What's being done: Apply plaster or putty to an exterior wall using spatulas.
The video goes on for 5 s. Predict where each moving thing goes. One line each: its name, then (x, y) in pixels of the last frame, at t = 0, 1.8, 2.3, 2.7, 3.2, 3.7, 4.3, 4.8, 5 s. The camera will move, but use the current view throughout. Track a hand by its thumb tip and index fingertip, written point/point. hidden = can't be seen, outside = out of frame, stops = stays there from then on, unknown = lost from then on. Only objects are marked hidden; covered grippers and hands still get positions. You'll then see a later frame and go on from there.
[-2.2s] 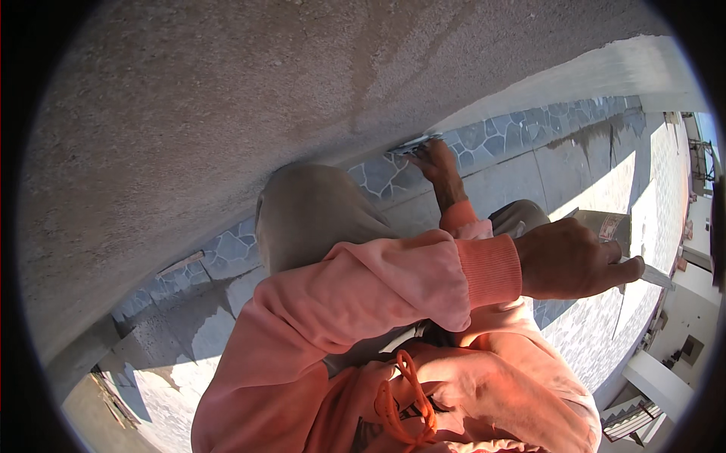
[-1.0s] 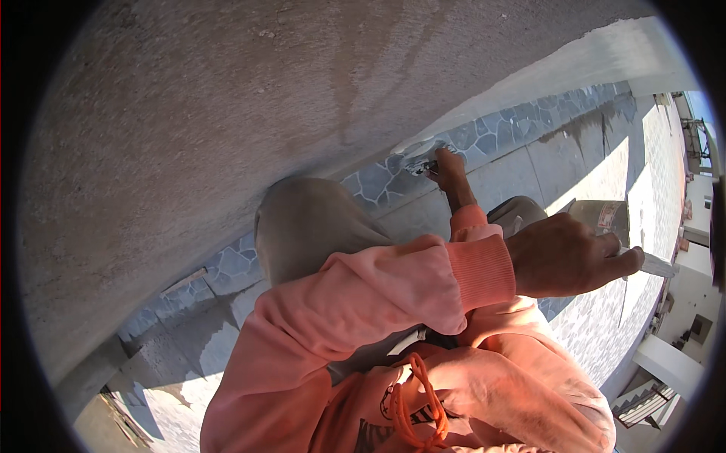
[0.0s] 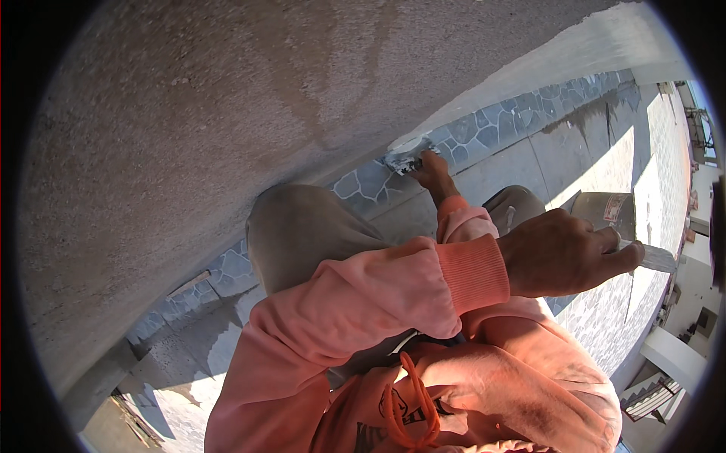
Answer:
square-cornered steel putty blade: (408, 156) (415, 142) (409, 149) (413, 142) (452, 111) (563, 125) (591, 231) (594, 221) (595, 245)
steel putty blade with rounded corner: (653, 257) (654, 259) (650, 255) (653, 254) (663, 267) (637, 208) (591, 150) (588, 200) (572, 181)
left hand: (608, 261)/(637, 243) (609, 262)/(624, 245) (604, 261)/(625, 246) (604, 254)/(631, 244) (608, 267)/(638, 252) (614, 237)/(621, 189) (566, 171)/(576, 169) (580, 187)/(580, 163) (560, 192)/(568, 157)
right hand: (407, 174)/(418, 163) (435, 133)/(427, 137) (415, 136)/(415, 142) (431, 133)/(423, 132) (483, 100)/(469, 99) (599, 193)/(602, 173) (568, 274)/(605, 244) (586, 248)/(598, 222) (588, 260)/(589, 253)

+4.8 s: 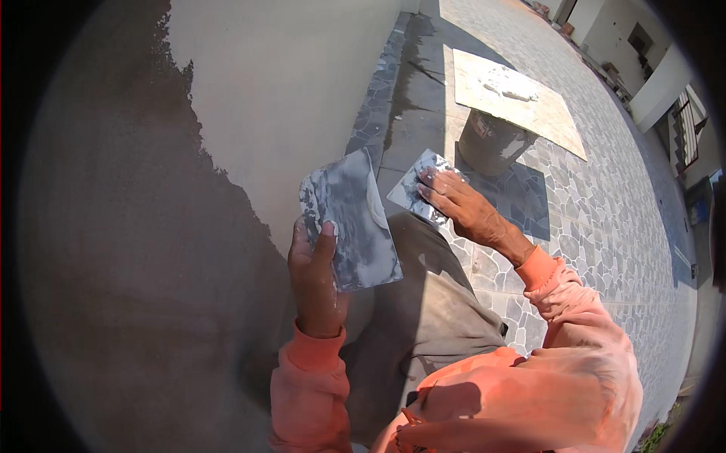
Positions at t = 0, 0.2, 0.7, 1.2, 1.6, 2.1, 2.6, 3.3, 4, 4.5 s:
square-cornered steel putty blade: (424, 187) (478, 175) (475, 163) (433, 171) (425, 191) (386, 245) (332, 280) (323, 294) (344, 248) (384, 234)
steel putty blade with rounded corner: (352, 222) (339, 223) (384, 231) (415, 218) (410, 216) (354, 279) (302, 315) (288, 319) (302, 291) (335, 271)
beige tile board with putty mound: (516, 100) (516, 100) (516, 100) (516, 100) (516, 100) (512, 104) (518, 103) (516, 114) (520, 172) (514, 187)
grey bucket: (492, 144) (492, 144) (492, 144) (492, 144) (492, 144) (487, 154) (490, 151) (492, 164) (485, 246) (483, 274)
left hand: (325, 235)/(326, 212) (333, 244)/(322, 216) (359, 230)/(373, 212) (391, 214)/(400, 209) (392, 210)/(401, 210) (350, 280)/(348, 271) (315, 333)/(303, 320) (311, 330)/(306, 315) (311, 307)/(302, 289) (330, 273)/(330, 262)
right hand: (447, 204)/(424, 186) (486, 189)/(483, 184) (487, 179)/(480, 170) (430, 193)/(413, 195) (446, 221)/(432, 210) (510, 153)/(502, 143) (515, 139)/(511, 129) (519, 158)/(512, 149) (526, 223)/(513, 203) (518, 259)/(504, 245)

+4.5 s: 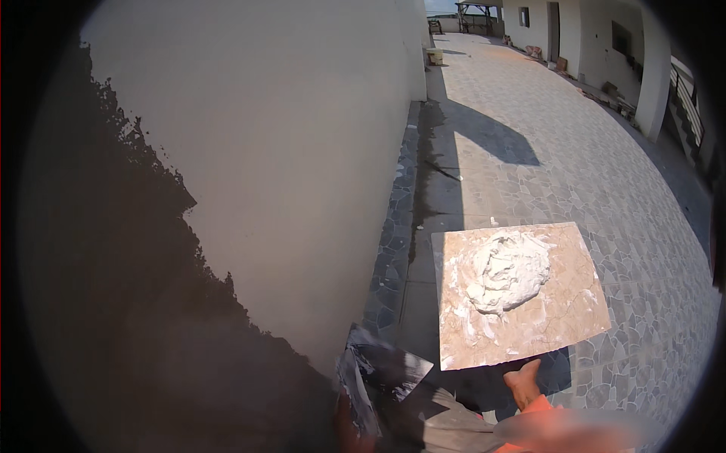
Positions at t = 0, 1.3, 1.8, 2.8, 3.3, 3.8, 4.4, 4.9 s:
square-cornered steel putty blade: (395, 364) (651, 296) (587, 268) (540, 273) (550, 299) (592, 234) (598, 248) (572, 284)
steel putty blade with rounded corner: (356, 392) hidden outside (609, 346) (559, 339) (563, 302) (586, 273) (563, 290)
left hand: (351, 395)/(353, 384) (642, 443)/(630, 431) outside (605, 353)/(592, 354) (548, 343)/(540, 345) (545, 306)/(547, 306) (567, 270)/(565, 269) (543, 292)/(528, 296)
right hand: (534, 352)/(520, 341) (672, 300)/(660, 297) (590, 260)/(585, 258) (538, 263)/(529, 262) (556, 286)/(545, 289) (604, 229)/(594, 225) (619, 270)/(607, 254) (577, 275)/(569, 272)

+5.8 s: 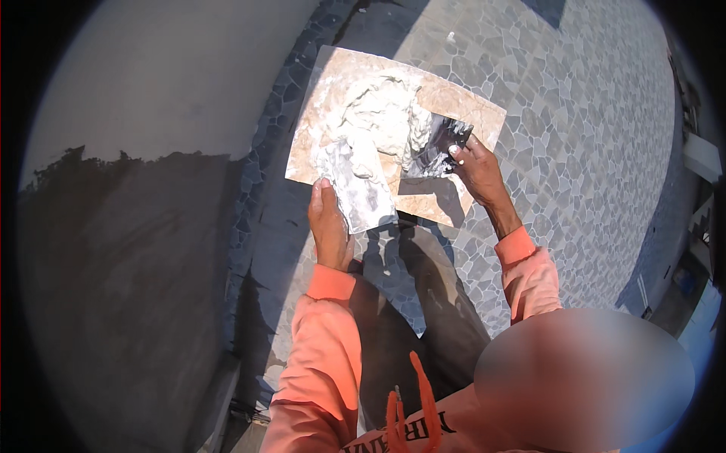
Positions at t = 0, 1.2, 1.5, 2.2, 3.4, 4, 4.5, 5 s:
square-cornered steel putty blade: (438, 147) (448, 187) (406, 168) (439, 141) (462, 264) (299, 320) (230, 347) (216, 284)
steel putty blade with rounded corner: (356, 185) (351, 194) (345, 205) (344, 194) (320, 236) (264, 363) (230, 374) (205, 329)
left hand: (323, 181)/(338, 171) (311, 191)/(325, 173) (305, 205)/(316, 192) (309, 197)/(321, 183) (298, 271)/(310, 246) (260, 365)/(245, 381) (222, 377)/(214, 375) (202, 333)/(193, 334)
right hand: (454, 148)/(446, 136) (455, 186)/(453, 175) (412, 176)/(415, 161) (455, 156)/(453, 138) (494, 289)/(491, 255) (319, 362)/(309, 315) (250, 386)/(243, 339) (236, 324)/(234, 311)

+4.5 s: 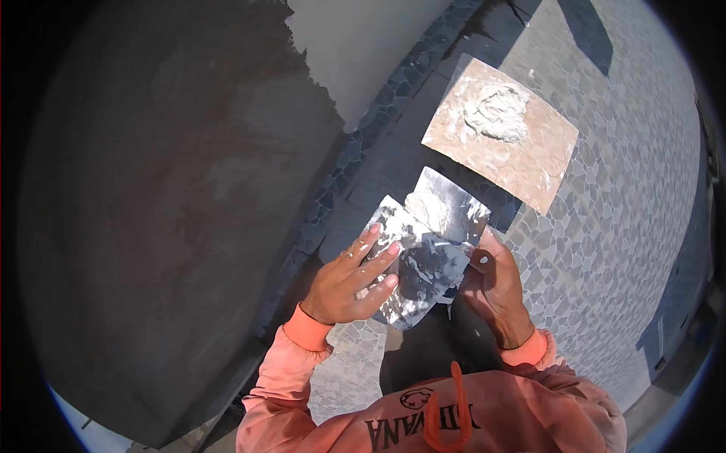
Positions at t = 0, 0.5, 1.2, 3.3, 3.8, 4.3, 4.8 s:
square-cornered steel putty blade: (450, 212) (412, 174) (337, 207) (330, 108) (252, 39) outside (333, 136)
steel putty blade with rounded corner: (411, 264) (377, 220) (285, 229) (280, 297) (274, 278) (260, 275) (234, 300)
left hand: (388, 274)/(389, 264) (361, 230)/(362, 221) (274, 240)/(276, 226) (286, 310)/(282, 307) (280, 298)/(275, 292) (267, 297)/(254, 280) (234, 322)/(222, 294)
right hand: (480, 242)/(453, 214) (433, 209)/(421, 204) (363, 217)/(355, 194) (328, 124)/(331, 107) (254, 19)/(256, 23) outside (334, 154)/(341, 140)

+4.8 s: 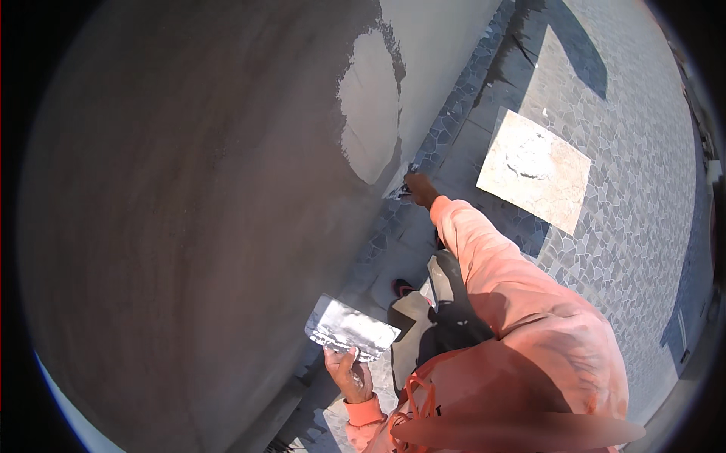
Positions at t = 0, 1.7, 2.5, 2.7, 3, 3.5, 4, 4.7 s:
square-cornered steel putty blade: (400, 182) (407, 173) (366, 15) (436, 15) (477, 108) (557, 184) (544, 186) (559, 187)
steel putty blade with rounded corner: (352, 330) (339, 307) (362, 239) (363, 204) (412, 177) (523, 153) (510, 183) (510, 187)
left hand: (356, 349)/(334, 326) (324, 316)/(326, 300) (337, 241)/(341, 227) (339, 200)/(338, 185) (389, 175)/(399, 163) (514, 140)/(509, 136) (506, 169)/(493, 163) (503, 173)/(493, 168)
right hand: (402, 199)/(408, 186) (405, 182)/(411, 173) outside/(382, 15) (473, 21)/(453, 17) (495, 161)/(493, 110) (567, 206)/(564, 189) (550, 189)/(549, 184) (565, 191)/(561, 183)

